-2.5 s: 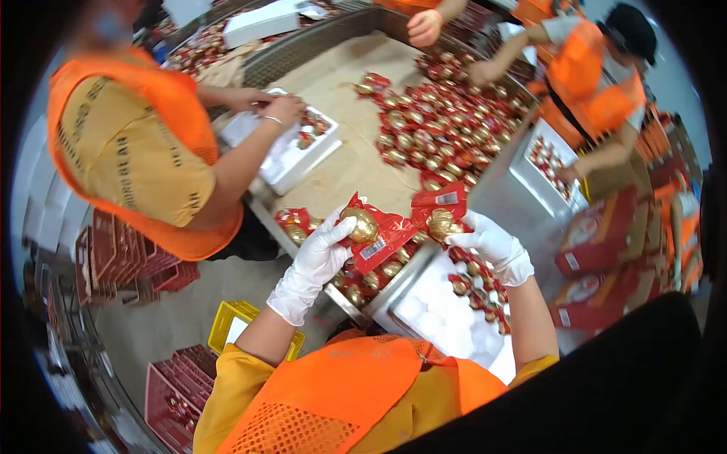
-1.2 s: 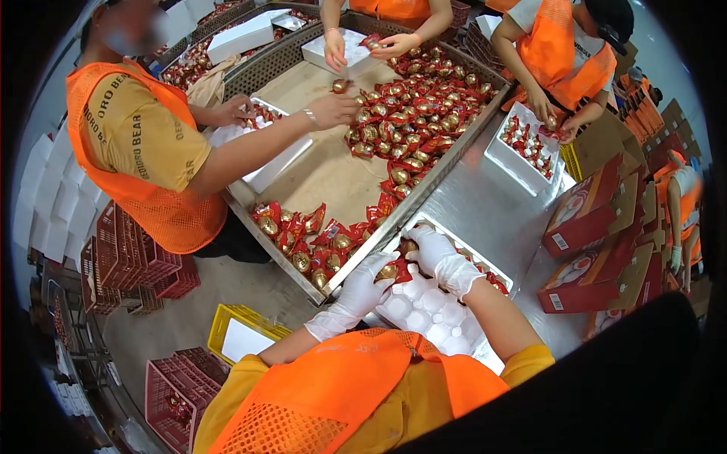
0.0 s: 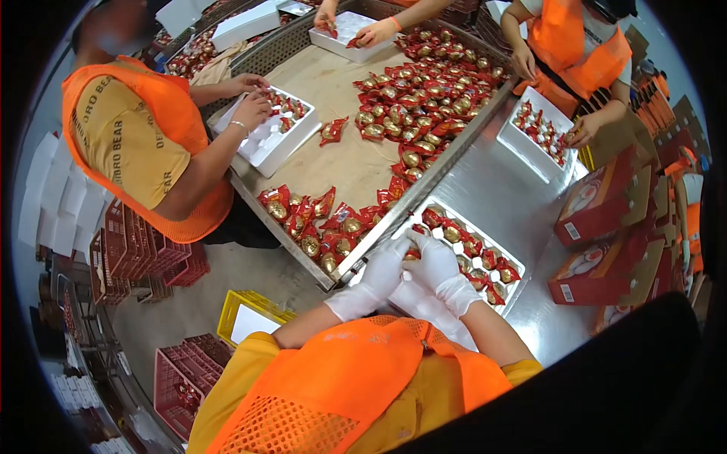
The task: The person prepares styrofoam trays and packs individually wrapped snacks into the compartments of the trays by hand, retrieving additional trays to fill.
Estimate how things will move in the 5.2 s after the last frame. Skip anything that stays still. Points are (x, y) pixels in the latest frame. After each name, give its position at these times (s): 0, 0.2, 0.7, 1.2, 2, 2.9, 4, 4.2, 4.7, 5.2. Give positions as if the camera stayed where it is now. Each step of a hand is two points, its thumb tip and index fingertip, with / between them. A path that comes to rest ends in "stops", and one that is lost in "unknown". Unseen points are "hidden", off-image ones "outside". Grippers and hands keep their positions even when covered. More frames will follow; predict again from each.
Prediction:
red and gold wrapped snack: hidden hidden hidden hidden (337, 193) (459, 244) (480, 314) (476, 312) hidden hidden
red and gold wrapped snack: hidden hidden (341, 222) (319, 212) (291, 181) (377, 198) (455, 280) (459, 279) (491, 299) (483, 301)
left hand: (406, 269)/(412, 239) (385, 262)/(377, 220) (330, 247)/(345, 232) (310, 208)/(303, 198) (280, 160)/(297, 173) (362, 182)/(381, 182) (452, 265)/(452, 267) (454, 258)/(459, 263) (468, 280)/(471, 280) (464, 295)/(458, 289)
right hand: (406, 264)/(409, 234) (405, 263)/(411, 238) (396, 260)/(406, 251) (349, 222)/(346, 210) (350, 197)/(340, 177) (477, 248)/(463, 227) (483, 318)/(486, 308) (475, 316)/(477, 308) (485, 303)/(489, 286) (481, 305)/(486, 285)

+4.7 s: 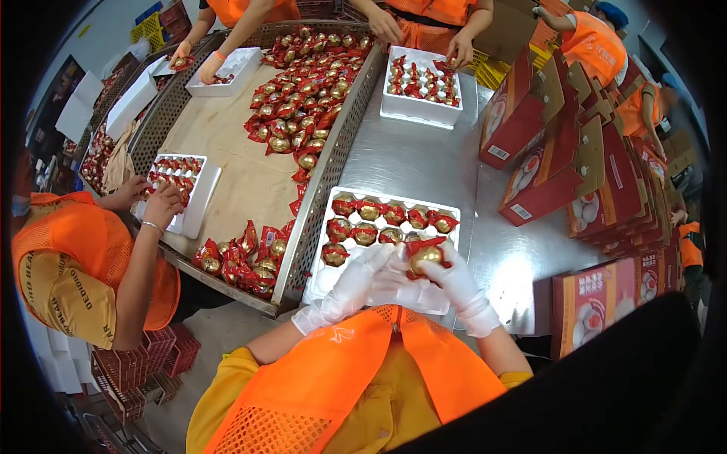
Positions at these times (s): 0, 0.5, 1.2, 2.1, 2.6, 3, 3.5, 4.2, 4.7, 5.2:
red and gold wrapped snack: (426, 258) (425, 261) (407, 270) stops
red and gold wrapped snack: hidden hidden hidden hidden (268, 220) (395, 251) (401, 266) (390, 256) (383, 264) (387, 264)
red and gold wrapped snack: hidden hidden hidden (206, 249) (212, 250) (318, 259) (343, 252) (350, 249) (336, 248) (355, 257)
left hand: (391, 250)/(398, 248) (403, 264)/(397, 261) (241, 230)/(239, 218) (189, 246)/(207, 230) (196, 248)/(212, 232) (304, 254)/(324, 226) (341, 247)/(342, 232) (354, 250)/(353, 237) (336, 248)/(334, 232) (359, 269)/(356, 243)
right hand: (420, 264)/(421, 245) (424, 266)/(421, 245) (408, 276)/(406, 261) (290, 263)/(278, 252) (272, 221)/(260, 209) (407, 242)/(390, 222) (403, 268)/(393, 257) (386, 268)/(391, 237) (384, 275)/(390, 264) (377, 268)/(371, 227)

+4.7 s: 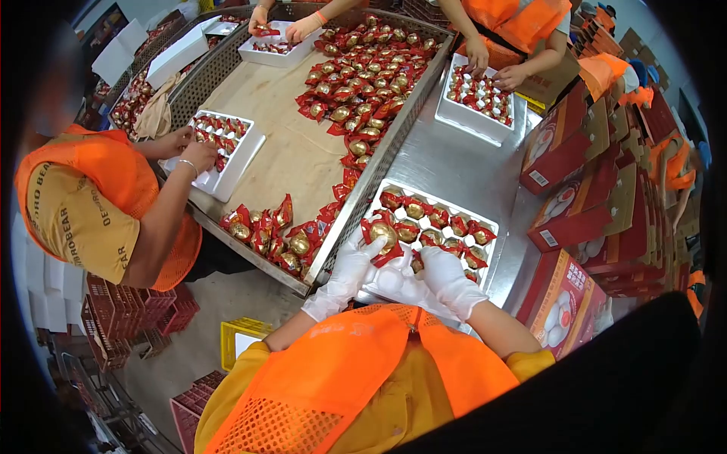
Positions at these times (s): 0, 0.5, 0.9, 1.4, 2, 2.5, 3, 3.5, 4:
red and gold wrapped snack: (382, 238) (398, 251) stops
red and gold wrapped snack: hidden hidden hidden hidden hidden (279, 201) (399, 224) (496, 313) (461, 301)
red and gold wrapped snack: hidden hidden hidden hidden hidden (224, 221) (304, 222) (440, 273) (435, 284)
left hand: (384, 238)/(382, 222) (400, 263)/(401, 237) (383, 249)/(375, 220) (278, 227)/(278, 211) (311, 243)/(312, 238) (249, 243)/(248, 212) (302, 229)/(316, 204) (416, 263)/(417, 238) (415, 277)/(417, 281)
right hand: (418, 274)/(426, 264) (420, 265)/(421, 224) (406, 265)/(411, 243) (405, 259)/(404, 259) (298, 202)/(289, 194) (283, 207)/(274, 200) (408, 251)/(396, 198) (505, 310)/(499, 305) (452, 310)/(464, 297)

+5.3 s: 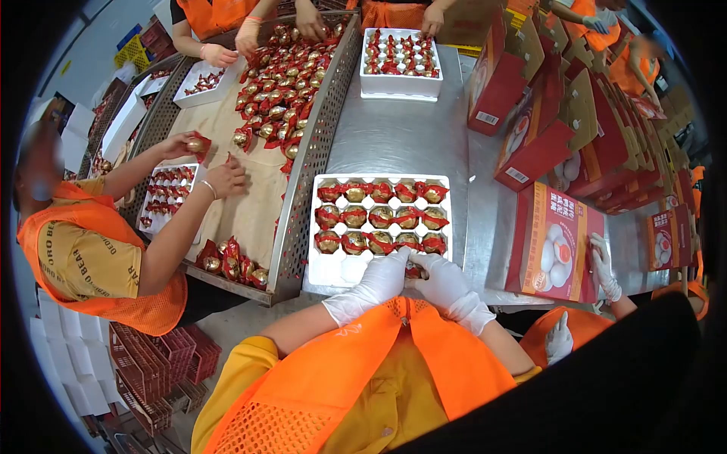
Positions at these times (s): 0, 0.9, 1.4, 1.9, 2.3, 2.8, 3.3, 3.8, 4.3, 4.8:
red and gold wrapped snack: hidden hidden hidden (288, 156) (257, 156) (358, 200) (384, 269) (371, 271) hidden hidden
red and gold wrapped snack: hidden hidden (292, 153) (221, 161) (209, 197) (252, 226) (314, 262) (341, 266) (357, 268) (363, 261)
left hand: (402, 276)/(405, 251) (275, 170)/(279, 158) (289, 163)/(286, 147) (212, 177)/(216, 150) (206, 217)/(204, 181) (243, 250)/(235, 197) (317, 260)/(317, 252) (343, 273)/(338, 252) (351, 277)/(347, 257) (352, 264)/(352, 264)
right hand: (409, 281)/(411, 259) (400, 276)/(404, 269) (285, 150)/(281, 148) (305, 171)/(304, 163) (259, 152)/(254, 141) (359, 222)/(355, 180) (387, 271)/(369, 258) (375, 278)/(376, 267) (360, 283)/(358, 256) (356, 274)/(349, 253)

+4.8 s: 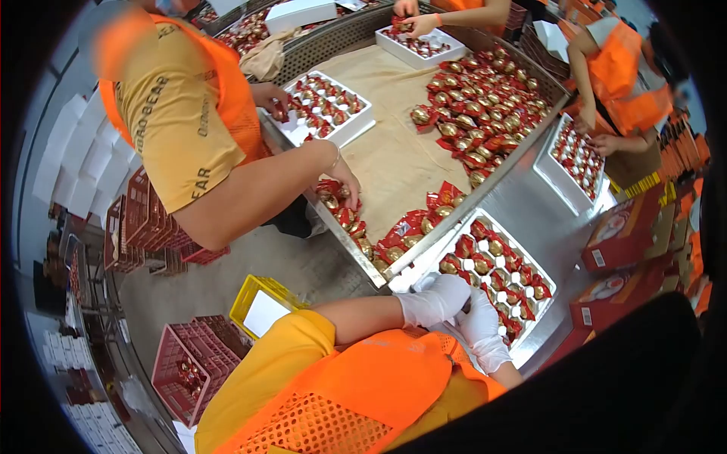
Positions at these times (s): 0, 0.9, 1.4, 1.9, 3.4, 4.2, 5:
red and gold wrapped snack: (466, 304) (451, 303) (451, 303) (451, 303) (451, 303) (451, 303) (451, 311)
red and gold wrapped snack: hidden hidden (459, 169) (476, 265) (429, 292) (431, 288) (429, 296)
left hand: (458, 301)/(454, 300) (407, 266)/(419, 254) (410, 210)/(409, 185) (472, 247)/(473, 240) (424, 281)/(420, 262) (434, 260)/(434, 258) (447, 259)/(457, 268)
right hand: (457, 311)/(463, 291) (464, 182)/(465, 179) (453, 172)/(452, 141) (473, 278)/(480, 250) (432, 292)/(430, 279) (476, 263)/(481, 249) (536, 318)/(537, 314)

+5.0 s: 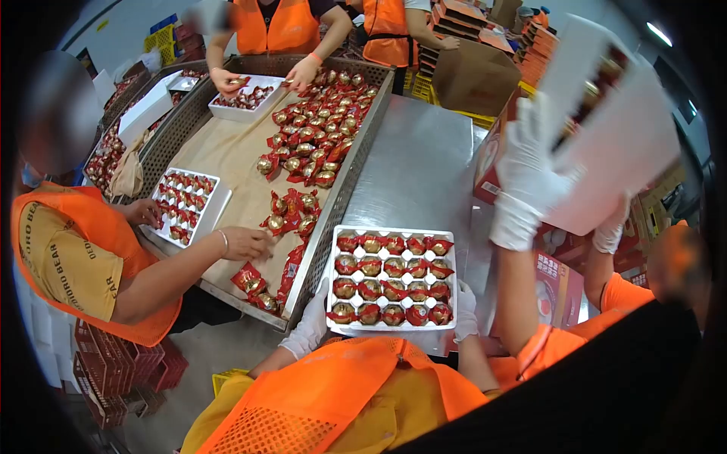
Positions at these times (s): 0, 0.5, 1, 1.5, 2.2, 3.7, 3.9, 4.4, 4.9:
white styrofoam tray: (393, 278) (404, 284) (392, 280) hidden hidden (405, 254) (438, 255) (413, 253) (420, 262)
white styrofoam lid: hidden hidden hidden (434, 281) (441, 268) (448, 260) (492, 228) (457, 276) hidden
red and gold wrapped snack: (345, 264) (358, 260) (330, 260) hidden hidden hidden hidden hidden hidden
red and gold wrapped snack: (344, 288) (354, 284) (327, 297) hidden hidden hidden hidden hidden hidden
red and gold wrapped snack: (441, 292) (456, 304) (470, 309) hidden hidden hidden hidden hidden hidden
red and gold wrapped snack: (418, 292) (437, 301) (446, 309) hidden hidden hidden hidden hidden hidden
red and gold wrapped snack: (394, 291) (408, 295) (403, 306) hidden hidden hidden hidden hidden hidden
red and gold wrapped snack: (441, 314) (462, 327) (481, 340) hidden hidden hidden hidden hidden hidden
red and gold wrapped snack: (417, 316) (430, 324) (430, 337) hidden hidden hidden hidden hidden hidden
red and gold wrapped snack: (393, 316) (405, 320) (397, 336) hidden hidden hidden hidden hidden hidden
red and gold wrapped snack: (368, 314) (377, 315) (359, 333) hidden hidden hidden hidden hidden hidden
red and gold wrapped snack: (342, 313) (347, 309) (320, 331) hidden hidden hidden hidden hidden hidden
right hand: (453, 276)/(454, 271) (465, 288)/(459, 284) (477, 288)/(465, 278) (438, 285)/(477, 265) (468, 336)/(462, 322) (442, 306)/(454, 274) (436, 266)/(434, 251) (460, 270)/(445, 266) (465, 289)/(472, 280)

